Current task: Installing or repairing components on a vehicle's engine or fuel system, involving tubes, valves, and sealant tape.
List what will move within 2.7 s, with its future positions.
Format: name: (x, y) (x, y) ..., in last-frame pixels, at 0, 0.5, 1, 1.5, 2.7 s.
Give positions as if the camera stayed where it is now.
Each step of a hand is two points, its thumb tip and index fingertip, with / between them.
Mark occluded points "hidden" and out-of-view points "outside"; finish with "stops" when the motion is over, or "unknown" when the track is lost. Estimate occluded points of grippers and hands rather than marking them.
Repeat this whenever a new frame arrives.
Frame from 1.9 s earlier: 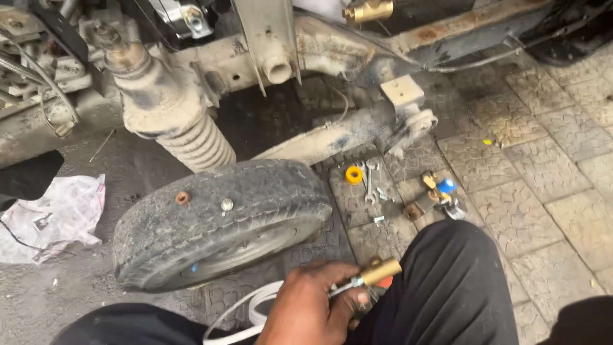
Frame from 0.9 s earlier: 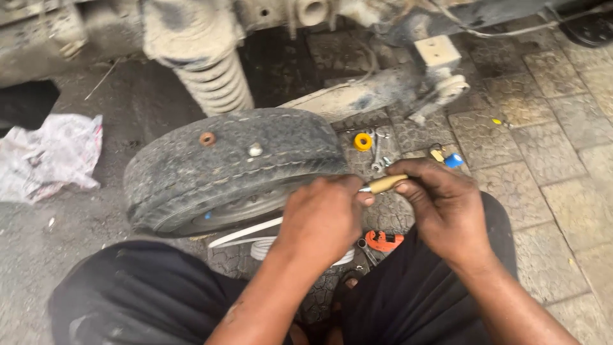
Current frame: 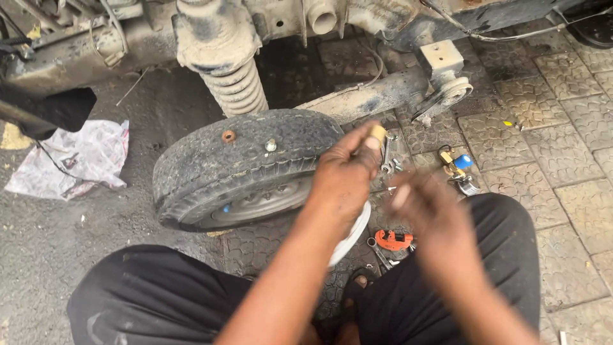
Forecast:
brass T-fitting: (377, 135) (358, 161) (339, 185) (345, 180) (366, 181)
coiled white tube: (352, 233) (403, 197) (390, 172) (393, 147) (423, 162)
long steel combination wrench: (379, 254) (379, 254) (379, 254) (379, 254) (368, 218)
left hand: (388, 151)/(387, 127) (342, 170)/(333, 172) (362, 193)/(355, 177) (361, 171)/(359, 170) (345, 148)/(375, 179)
right hand: (395, 209)/(395, 182) (423, 202)/(413, 185) (412, 167)/(395, 153) (417, 224)/(408, 216) (376, 224)/(379, 215)

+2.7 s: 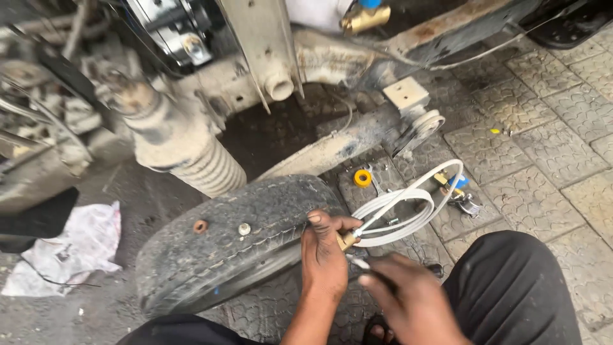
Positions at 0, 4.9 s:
coiled white tube: (400, 211) (306, 328)
long steel combination wrench: (362, 265) outside
left hand: (314, 217)/(358, 228) (231, 307)/(237, 324)

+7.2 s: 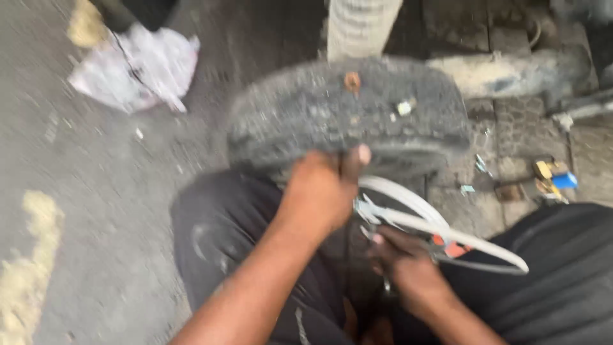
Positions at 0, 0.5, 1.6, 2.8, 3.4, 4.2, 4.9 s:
coiled white tube: (421, 222) (440, 227) (432, 220) (445, 221) (425, 227) (431, 229) (434, 224)
long steel combination wrench: hidden hidden (292, 282) (292, 301) (304, 280) (322, 303) (344, 293)
short steel open-ended wrench: (378, 251) (354, 208) hidden (365, 195) (364, 223) (363, 267) (372, 285)
left hand: (363, 148)/(342, 178) (372, 153)/(338, 192) (375, 167)/(355, 194) (359, 139)/(350, 178) (361, 131)/(355, 184) (363, 180)/(349, 209) (340, 160)/(360, 200)
right hand: (371, 239)/(362, 245) (354, 204)/(351, 198) (375, 218)/(370, 217) (368, 202)/(359, 187) (370, 247)/(367, 249) (360, 292)/(351, 279) (342, 284)/(334, 273)

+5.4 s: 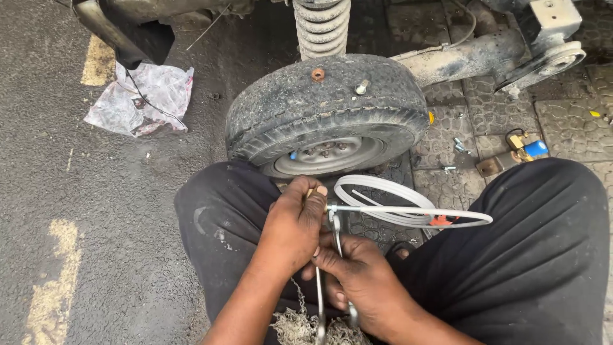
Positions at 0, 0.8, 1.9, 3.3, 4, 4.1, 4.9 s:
coiled white tube: (391, 203) (387, 208) (391, 207) (388, 204) (402, 200) (402, 200) (389, 216)
long steel combination wrench: (319, 283) (312, 287) (337, 316) (343, 297) (335, 299) (334, 298) (325, 313)
short steel open-ended wrench: (340, 254) (344, 231) hidden hidden hidden hidden hidden
left hand: (322, 192)/(326, 193) (334, 182)/(333, 201) (332, 175)/(334, 200) (326, 175)/(331, 194) (343, 179)/(342, 201) (343, 178)/(341, 201) (327, 177)/(330, 202)
right hand: (316, 251)/(310, 258) (343, 241)/(347, 217) (344, 227)/(336, 219) (347, 236)/(337, 228) (344, 220)/(337, 217) stops

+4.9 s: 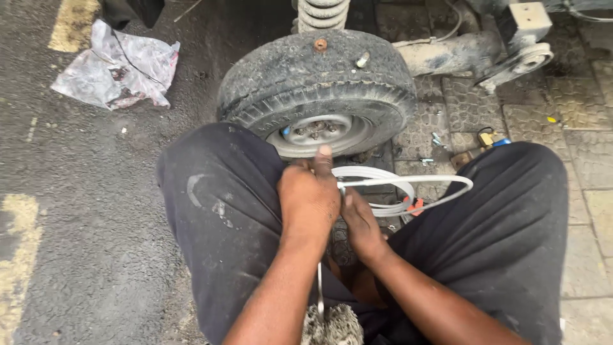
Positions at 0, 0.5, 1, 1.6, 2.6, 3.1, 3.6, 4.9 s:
brass T-fitting: hidden hidden hidden (305, 167) (318, 153) (317, 157) (326, 166) hidden
coiled white tube: (385, 189) (385, 191) (378, 187) (388, 174) (404, 168) (401, 165) (391, 169) (375, 178)
long steel combination wrench: (320, 280) (321, 292) (322, 283) (329, 260) (320, 167) (320, 223) (316, 246) hidden
left hand: (327, 148)/(328, 174) (327, 145)/(321, 171) (324, 142)/(324, 170) (321, 203)/(310, 188) (328, 172)/(315, 168) (326, 144)/(322, 142) (323, 144)/(330, 150) (310, 138)/(314, 152)
right hand: (341, 197)/(327, 191) (343, 192)/(331, 197) (341, 189)/(326, 202) (344, 176)/(323, 190) (348, 172)/(328, 190) (351, 173)/(326, 182) (343, 180)/(318, 183) (332, 178)/(320, 193)

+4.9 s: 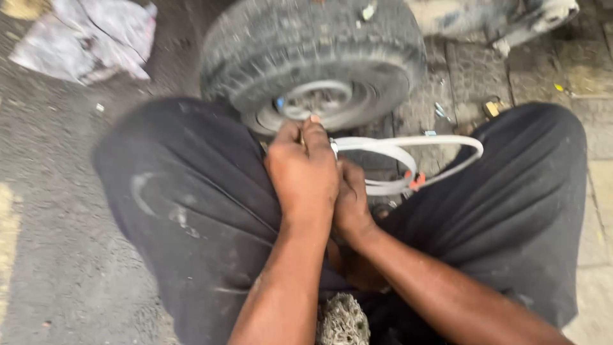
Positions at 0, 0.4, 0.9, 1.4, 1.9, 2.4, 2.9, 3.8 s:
brass T-fitting: hidden (303, 144) (304, 149) (306, 155) (315, 181) (322, 179) (311, 182) (303, 184)
coiled white tube: (385, 163) (385, 167) (376, 166) (369, 167) (356, 156) (368, 158) (359, 161) (352, 165)
long steel combination wrench: hidden hidden hidden (327, 272) (333, 256) (339, 239) (314, 192) hidden
short steel open-ended wrench: hidden hidden hidden (349, 222) (364, 212) (360, 205) (351, 205) (333, 195)
left hand: (313, 120)/(317, 135) (317, 128)/(321, 141) (309, 122)/(318, 140) (321, 149)/(324, 147) (339, 171)/(336, 165) (324, 186)/(319, 155) (318, 196)/(320, 183) (316, 201)/(334, 200)
right hand: (335, 163)/(321, 179) (329, 171)/(317, 183) (355, 192)/(345, 189) (348, 235)/(340, 226) (364, 246)/(362, 202) (357, 223)/(344, 204) (344, 232)/(336, 237) (339, 203)/(326, 223)

